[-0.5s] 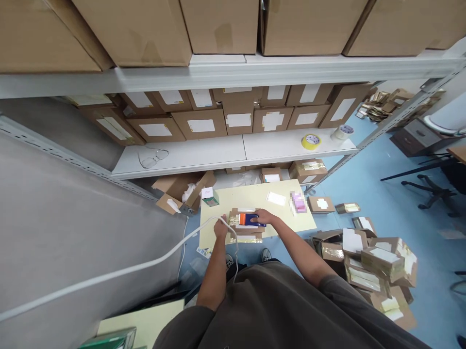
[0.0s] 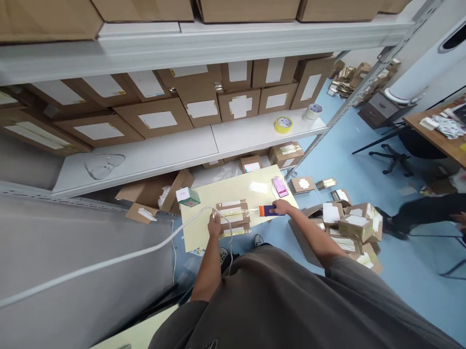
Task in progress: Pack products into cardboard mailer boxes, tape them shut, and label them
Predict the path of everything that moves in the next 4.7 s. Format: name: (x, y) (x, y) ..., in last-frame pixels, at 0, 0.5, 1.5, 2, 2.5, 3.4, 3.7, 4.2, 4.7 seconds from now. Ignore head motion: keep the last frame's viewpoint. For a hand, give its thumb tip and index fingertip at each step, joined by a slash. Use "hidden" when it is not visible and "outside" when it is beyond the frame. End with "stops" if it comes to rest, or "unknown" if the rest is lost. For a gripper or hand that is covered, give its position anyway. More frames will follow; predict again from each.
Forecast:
small brown cardboard mailer box: (232, 218) (233, 217) (230, 210) (229, 206) (230, 201) (232, 203) (230, 204) (225, 229) (214, 308)
orange and blue tape dispenser: (268, 210) (257, 210) (267, 206) stops
left hand: (217, 213)/(216, 214) (219, 212)/(216, 213) (205, 208)/(210, 211) unknown
right hand: (270, 211)/(273, 210) (257, 213)/(258, 212) (249, 200)/(247, 204) (243, 216)/(242, 206) (253, 213)/(250, 203) (244, 217)/(239, 193) (247, 215)/(241, 195) (236, 234)/(229, 215) (207, 287)/(209, 288)

